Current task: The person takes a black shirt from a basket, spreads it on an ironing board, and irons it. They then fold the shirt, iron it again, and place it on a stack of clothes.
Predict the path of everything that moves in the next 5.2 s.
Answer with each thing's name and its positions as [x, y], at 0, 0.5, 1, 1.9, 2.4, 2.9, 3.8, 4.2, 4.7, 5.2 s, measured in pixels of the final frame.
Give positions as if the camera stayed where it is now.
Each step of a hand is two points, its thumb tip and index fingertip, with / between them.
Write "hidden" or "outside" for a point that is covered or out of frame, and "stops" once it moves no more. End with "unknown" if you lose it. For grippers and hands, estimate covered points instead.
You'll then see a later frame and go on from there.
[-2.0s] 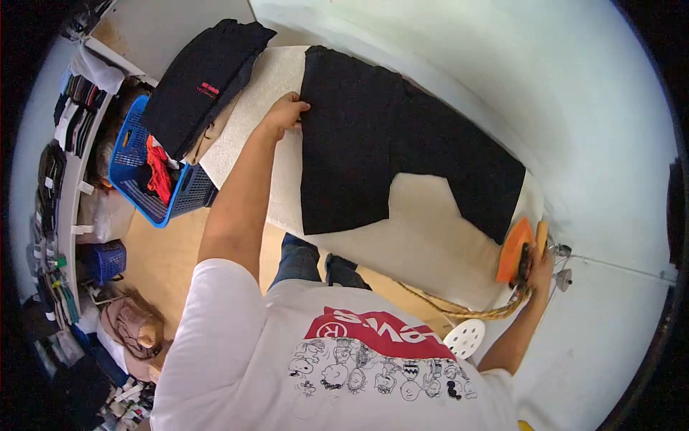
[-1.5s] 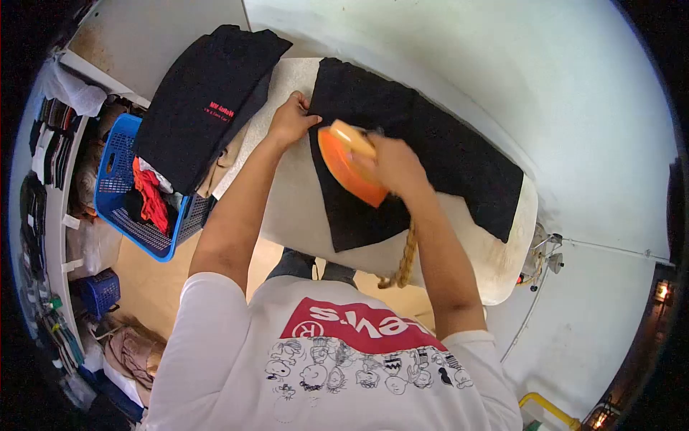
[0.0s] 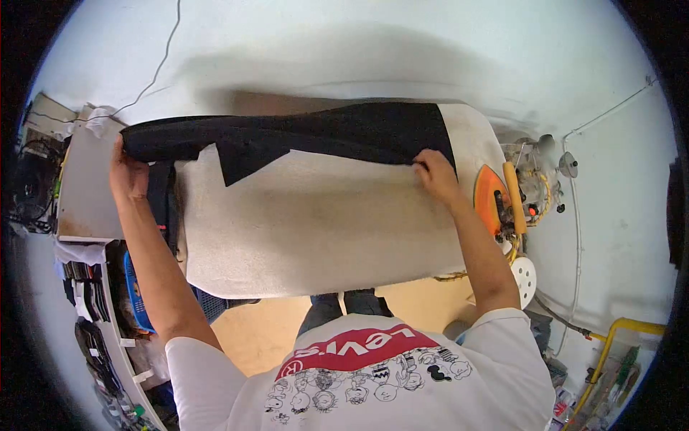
black T-shirt with white and pink print: [312, 131] [275, 368] [282, 230] [307, 222] [309, 222] [282, 213] [307, 224] [311, 209] [299, 217] [284, 211]
orange steam iron: [495, 200] [495, 200] [495, 200] [495, 200] [495, 200] [495, 200] [495, 200] [494, 204] [481, 212] [229, 269]
left hand: [120, 139]/[129, 131] [96, 368]/[84, 359] [119, 155]/[133, 145] [218, 297]/[215, 289] [221, 309]/[222, 299] [125, 220]/[129, 207] [194, 280]/[197, 279] [201, 278]/[201, 280] [195, 235]/[198, 241] [182, 241]/[183, 242]
right hand: [420, 162]/[422, 154] [588, 373]/[588, 350] [470, 91]/[474, 81] [398, 304]/[403, 293] [399, 280]/[415, 269] [506, 174]/[498, 169] [473, 241]/[469, 231] [502, 226]/[508, 209] [483, 194]/[486, 200] [217, 277]/[227, 255]

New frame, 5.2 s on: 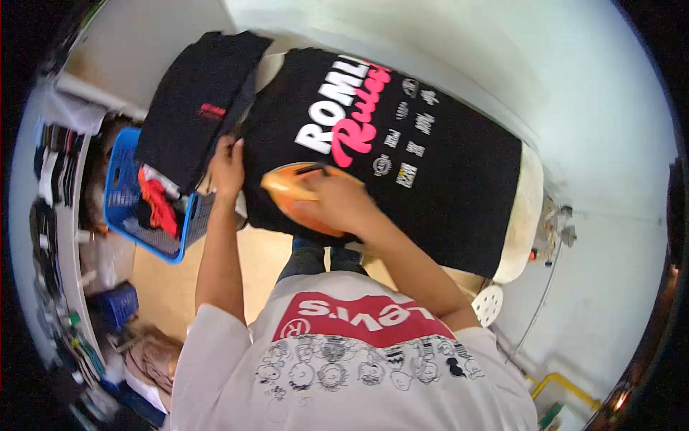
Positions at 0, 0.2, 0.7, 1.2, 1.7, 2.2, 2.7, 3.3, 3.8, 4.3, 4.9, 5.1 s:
black T-shirt with white and pink print: [388, 162] [403, 164] [392, 165] [410, 165] [403, 174] [407, 173] [390, 189] [396, 170] [347, 141] [349, 155] [386, 156] [401, 180]
orange steam iron: [305, 197] [348, 197] [506, 250] [374, 187] [526, 222] [531, 228] [531, 228] [532, 227] [376, 175] [311, 93] [373, 201] [426, 235]
left hand: [238, 138]/[236, 140] [253, 152]/[247, 146] [343, 244]/[343, 237] [307, 212]/[302, 212] [240, 195]/[236, 192] [249, 179]/[248, 183] [242, 247]/[244, 247] [271, 102]/[264, 97] [268, 94]/[261, 94] [248, 164]/[245, 158] [283, 140]/[283, 137] [452, 154]/[464, 147]
right hand: [300, 204]/[313, 181] [340, 206]/[353, 190] [515, 243]/[511, 249] [369, 195]/[378, 191] [539, 213]/[541, 219] [504, 249]/[508, 252] [491, 290]/[493, 291] [547, 223]/[545, 224] [384, 165]/[394, 146] [299, 73]/[323, 75] [367, 221]/[382, 201] [427, 248]/[438, 232]

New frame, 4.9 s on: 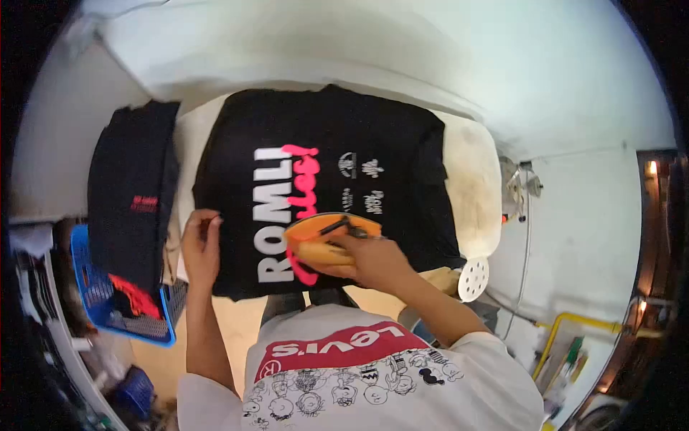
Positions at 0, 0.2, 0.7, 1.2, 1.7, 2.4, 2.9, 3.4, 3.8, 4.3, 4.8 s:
black T-shirt with white and pink print: [328, 189] [351, 204] [393, 176] [377, 179] [391, 176] [381, 183] [368, 178] [383, 177] [344, 193] [351, 188] [352, 231]
orange steam iron: [329, 242] [392, 253] [415, 220] [427, 196] [407, 202] [466, 140] [386, 129] [470, 187] [494, 182] stops
left hand: [221, 215]/[220, 212] [395, 167]/[406, 154] [496, 123]/[498, 118] [351, 95]/[347, 87] [458, 135]/[450, 122] [366, 100]/[359, 95] [340, 81]/[337, 78] [303, 94]/[307, 87] [194, 280]/[188, 281] [237, 299]/[226, 288] [265, 346]/[260, 335]
right hand: [330, 271]/[337, 243] [396, 272]/[403, 249] [434, 223]/[437, 212] [446, 195]/[448, 185] [420, 212]/[420, 198] [477, 123]/[476, 130] [404, 115]/[408, 115] [487, 174]/[489, 178] [508, 173]/[513, 174] [465, 262]/[468, 256] [471, 290]/[480, 276]

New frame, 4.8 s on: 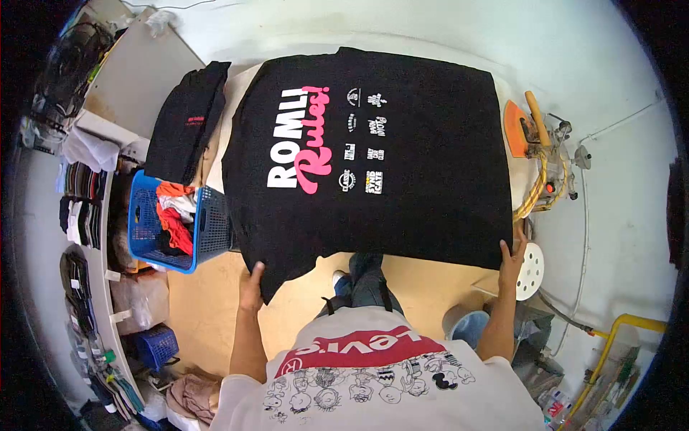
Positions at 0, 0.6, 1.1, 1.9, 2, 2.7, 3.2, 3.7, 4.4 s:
black T-shirt with white and pink print: [366, 162] [356, 122] [356, 124] [338, 111] [337, 115] [341, 113] [368, 126] [360, 102] [343, 139]
left hand: [262, 263]/[264, 256] [209, 122]/[220, 122] [228, 150]/[226, 155] [244, 147]/[245, 140] [271, 140]/[274, 134] [258, 116]/[256, 110] [274, 62]/[268, 65] [268, 37]/[267, 40] [251, 144]/[246, 134]
right hand: [503, 239]/[514, 225] [528, 148]/[523, 142] [507, 153]/[509, 152] [367, 91]/[374, 85] [329, 85]/[338, 81] [325, 144]/[325, 125] [472, 75]/[472, 68] [501, 76]/[503, 73] [416, 121]/[422, 103]

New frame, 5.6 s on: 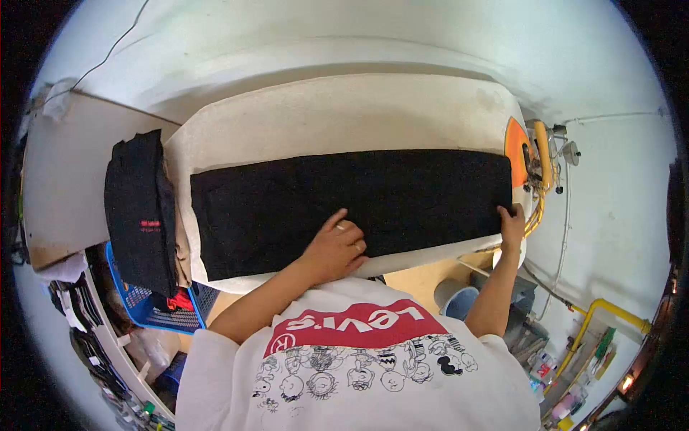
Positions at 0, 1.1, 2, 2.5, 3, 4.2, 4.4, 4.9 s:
black T-shirt with white and pink print: [350, 203] [289, 206] [362, 184] [362, 184] [362, 184] [366, 185] [347, 155] [325, 180]
orange steam iron: [524, 154] [524, 154] [525, 155] [476, 160] [394, 164] [505, 169] stops
left hand: [361, 257]/[357, 244] [260, 190]/[257, 171] [405, 98]/[401, 87] [284, 159]/[282, 159] [280, 158]/[279, 161] [294, 186]/[285, 172] [240, 196]/[232, 181] [238, 238]/[224, 223]
right hand: [500, 203]/[507, 204] [358, 267]/[366, 235] [543, 174]/[553, 162] [496, 147]/[496, 146] [396, 145]/[408, 145] [443, 108]/[444, 100] [481, 113]/[489, 106] [497, 180]/[506, 166]

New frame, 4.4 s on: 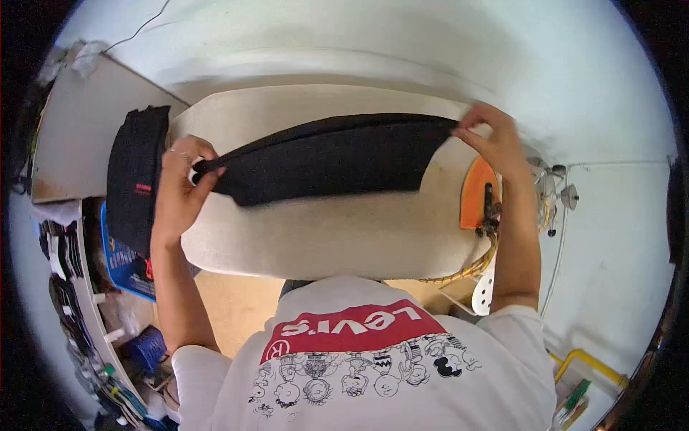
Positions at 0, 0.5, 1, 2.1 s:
black T-shirt with white and pink print: [328, 159] [307, 181] stops
orange steam iron: [481, 196] [479, 195] [418, 203] [253, 190]
left hand: [216, 173]/[210, 157] [216, 216]/[206, 200] [210, 199]/[209, 198] [174, 238]/[174, 237]
right hand: [457, 133]/[467, 127] [473, 206]/[485, 193] [423, 199]/[436, 196] [236, 176]/[264, 167]

